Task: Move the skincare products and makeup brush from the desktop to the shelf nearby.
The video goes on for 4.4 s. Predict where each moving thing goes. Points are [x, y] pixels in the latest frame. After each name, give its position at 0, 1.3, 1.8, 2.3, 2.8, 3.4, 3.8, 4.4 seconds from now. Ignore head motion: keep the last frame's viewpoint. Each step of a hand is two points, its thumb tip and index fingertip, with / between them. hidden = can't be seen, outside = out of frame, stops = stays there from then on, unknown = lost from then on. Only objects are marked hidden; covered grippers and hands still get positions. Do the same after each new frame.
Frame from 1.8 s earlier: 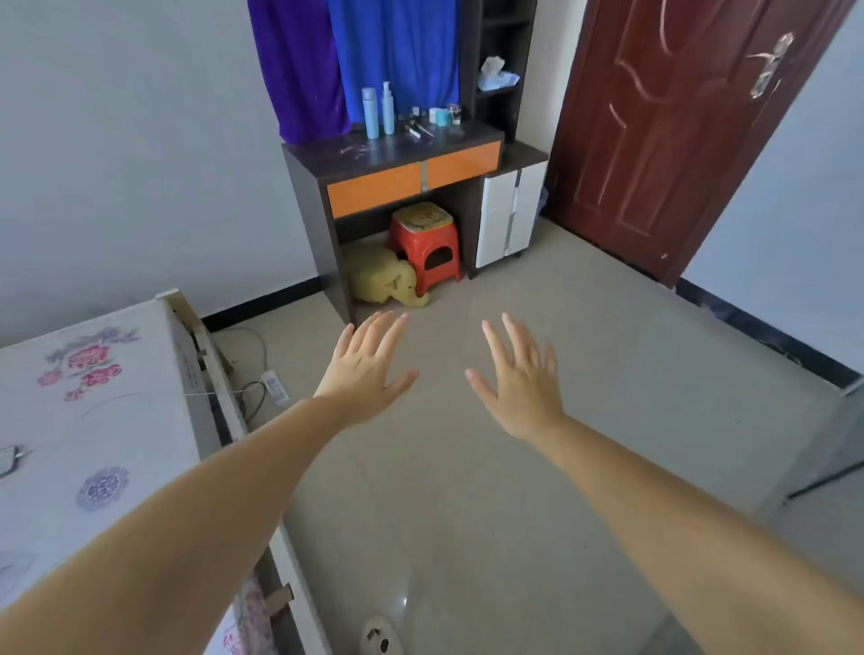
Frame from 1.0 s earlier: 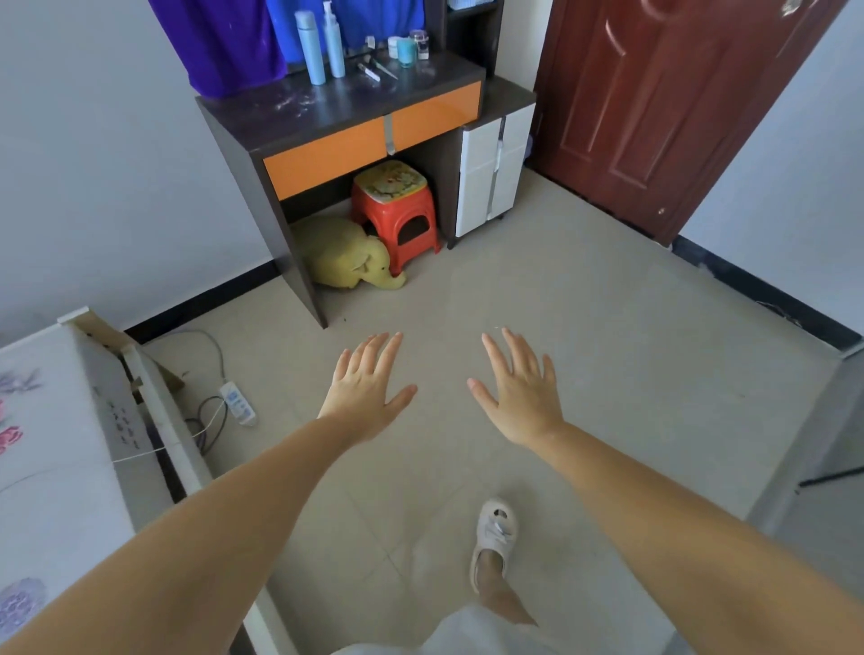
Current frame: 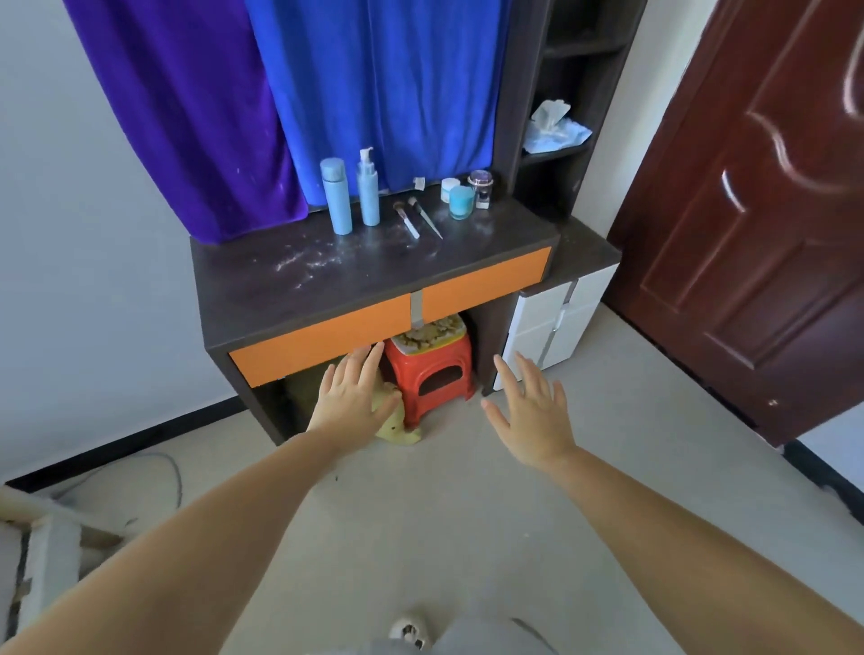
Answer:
light blue capped bottle: [337, 197] [336, 196] [345, 189] [384, 148] [534, 69] outside [573, 1] outside
light blue pump bottle: [369, 190] [368, 189] [370, 186] [420, 132] [585, 38] outside outside outside
left hand: [399, 388]/[377, 338] [349, 209]/[327, 197] [356, 200]/[342, 193] [396, 157]/[381, 149] [543, 79]/[532, 62] outside [587, 15]/[570, 1] [584, 14]/outside
right hand: [486, 397]/[497, 360] [365, 208]/[373, 195] [371, 202]/[377, 192] [415, 148]/[421, 136] [570, 55]/[587, 38] outside [592, 17]/[602, 2] [591, 15]/outside

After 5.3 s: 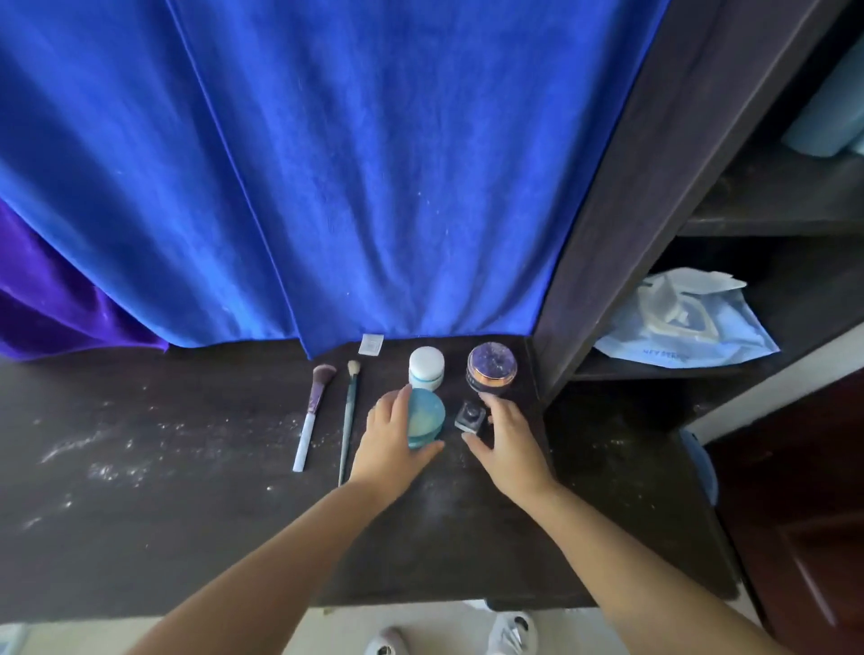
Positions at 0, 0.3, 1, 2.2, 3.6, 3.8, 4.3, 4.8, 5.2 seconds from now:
teal cream jar: [421, 416] [425, 414] outside [797, 104] stops
small square bottle with black cap: [471, 416] [474, 421] outside outside stops
white-handled makeup brush: [312, 416] [312, 416] [312, 416] [312, 416] outside [839, 117] [711, 146] [757, 183] [757, 183]
thin green makeup brush: [348, 419] [348, 419] [348, 419] [348, 419] outside [834, 171] [747, 196] [805, 214] [805, 214]
left hand: [440, 439]/[410, 382] [441, 431]/[414, 381] outside [459, 362]/[457, 341] [856, 213]/outside [851, 153]/[853, 83] [751, 163]/[718, 145] [564, 282]/[556, 269] [439, 377]/[416, 347]
right hand: [463, 434]/[479, 395] [465, 429]/[476, 408] outside [548, 378]/[530, 373] outside [833, 141]/[832, 141] [759, 145]/[751, 162] [747, 285]/[726, 290] [483, 380]/[507, 337]

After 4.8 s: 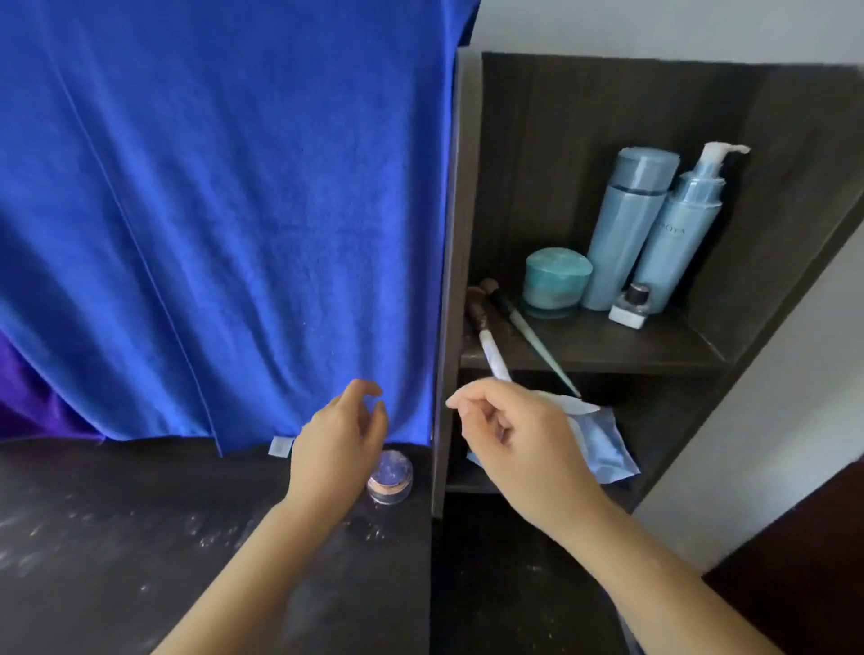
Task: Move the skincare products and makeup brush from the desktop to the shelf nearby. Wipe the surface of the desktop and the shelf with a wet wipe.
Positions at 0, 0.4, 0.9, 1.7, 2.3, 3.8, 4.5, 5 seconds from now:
small white jar with blue band: [323, 470] [321, 469] [328, 463] [599, 293] [587, 324] [581, 325] [581, 325] hidden
powder jar with rose-gold lid: [390, 477] [380, 472] [379, 476] [692, 319] [659, 333] [658, 334] [658, 334] hidden
white wet wipe: hidden hidden hidden hidden hidden [582, 417] [378, 638] [344, 592]
left hand: [377, 399]/[378, 388] [327, 481]/[315, 451] [340, 472]/[328, 440] [623, 317]/[603, 269] [606, 331]/[584, 265] [507, 418]/[494, 423] [341, 582]/[324, 605] [174, 626]/[186, 605]
right hand: [463, 408]/[450, 412] [369, 488]/[399, 447] [354, 496]/[392, 450] [650, 329]/[701, 315] [635, 334]/[705, 274] [604, 404]/[600, 408] [413, 578]/[400, 565] [301, 620]/[333, 596]

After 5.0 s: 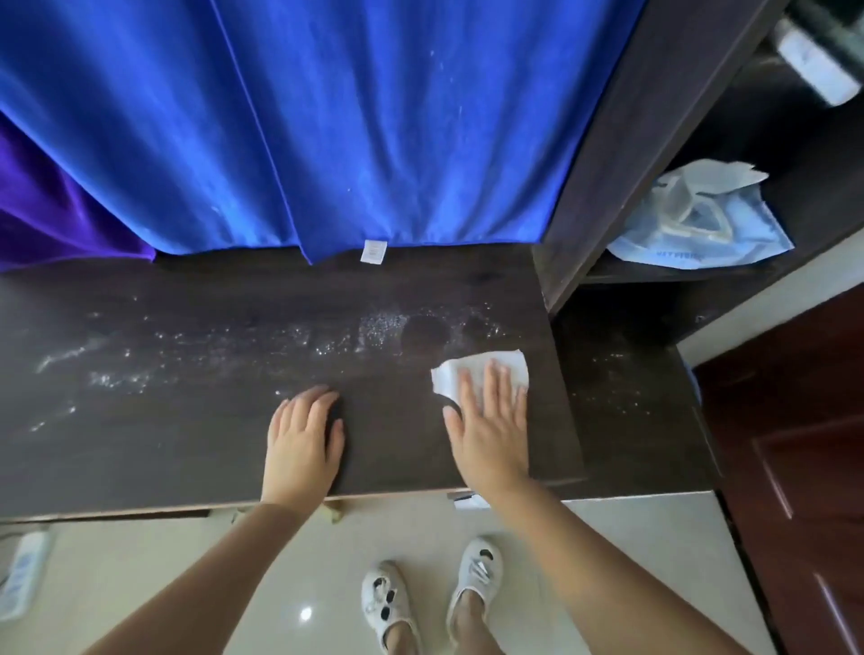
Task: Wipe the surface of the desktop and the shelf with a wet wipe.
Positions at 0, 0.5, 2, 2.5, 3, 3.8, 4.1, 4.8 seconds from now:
white wet wipe: [481, 381] [523, 357] [360, 347] [330, 329] [373, 426] [256, 441] [399, 377] [326, 322]
left hand: [334, 418]/[330, 403] [310, 413]/[306, 401] [299, 420]/[298, 403] [298, 420]/[295, 403] [299, 423]/[295, 407] [119, 424]/[131, 407] [105, 436]/[116, 412] [99, 434]/[114, 416]
right hand: [449, 405]/[463, 386] [499, 354]/[517, 330] [363, 372]/[349, 337] [332, 351]/[318, 316] [374, 469]/[363, 426] [258, 467]/[257, 434] [373, 375]/[404, 347] [303, 324]/[328, 296]

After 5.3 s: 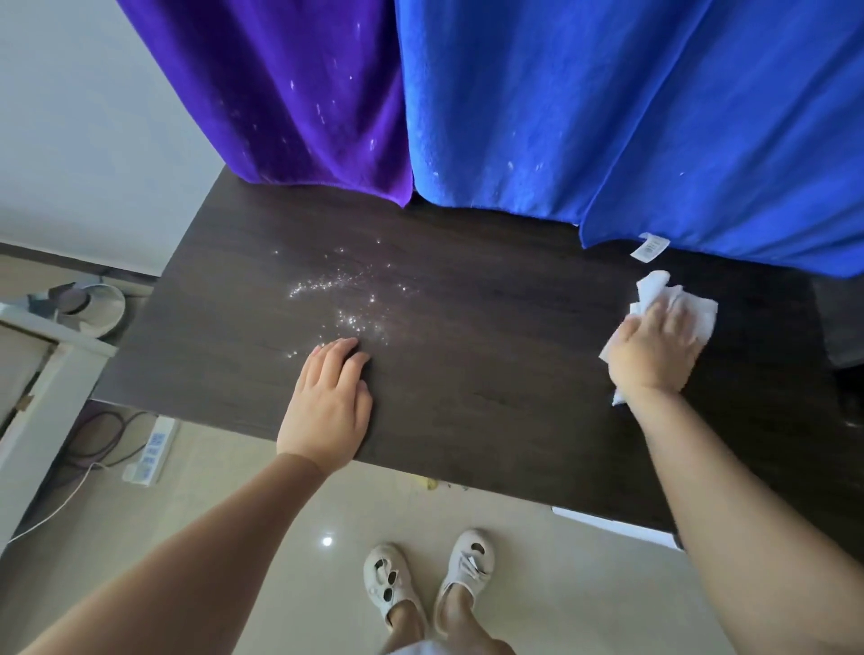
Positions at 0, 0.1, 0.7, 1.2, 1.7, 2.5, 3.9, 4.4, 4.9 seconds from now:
white wet wipe: [661, 321] [581, 304] [671, 309] [620, 301] [426, 279] [626, 349] [389, 388] [281, 362] [232, 294]
left hand: [359, 379]/[357, 362] [358, 379]/[357, 363] [358, 380]/[356, 364] [358, 379]/[357, 364] [358, 378]/[356, 363] [358, 380]/[356, 366] [108, 312]/[160, 310] [124, 298]/[166, 301] [165, 311]/[154, 287]
right hand: [637, 317]/[666, 302] [557, 304]/[585, 272] [644, 300]/[684, 290] [599, 299]/[616, 278] [421, 290]/[422, 253] [609, 351]/[623, 327] [357, 387]/[406, 369] [255, 392]/[279, 357] [202, 313]/[233, 280]

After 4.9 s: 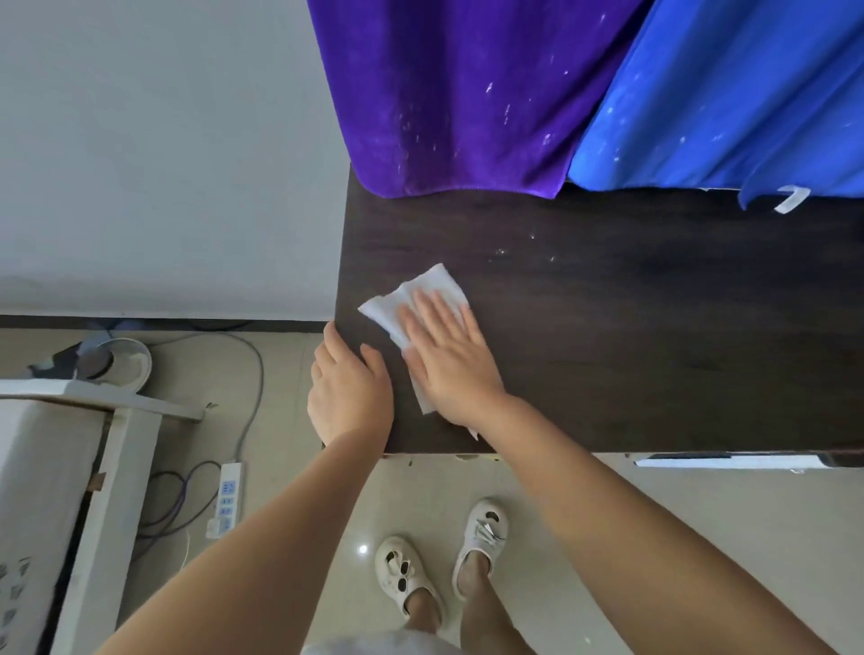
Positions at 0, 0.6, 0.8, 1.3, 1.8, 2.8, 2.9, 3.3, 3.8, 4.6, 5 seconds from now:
white wet wipe: [420, 316] [380, 305] [504, 248] [523, 228] [364, 230] [339, 376] [361, 389] [437, 286] [544, 286] [727, 433] outside
left hand: [359, 347]/[329, 325] [354, 347]/[330, 332] [354, 347]/[327, 326] [353, 346]/[330, 327] [354, 345]/[328, 324] [284, 343]/[325, 337] [308, 340]/[343, 334] [376, 360]/[356, 335] [377, 360]/[358, 334] [512, 401]/[512, 353] [803, 444]/[823, 387]
right hand: [406, 341]/[406, 302] [369, 336]/[365, 298] [492, 274]/[471, 239] [510, 240]/[501, 214] [348, 238]/[339, 205] [335, 440]/[327, 389] [371, 440]/[356, 402] [423, 314]/[423, 274] [519, 297]/[533, 267] [772, 404]/[734, 393] outside

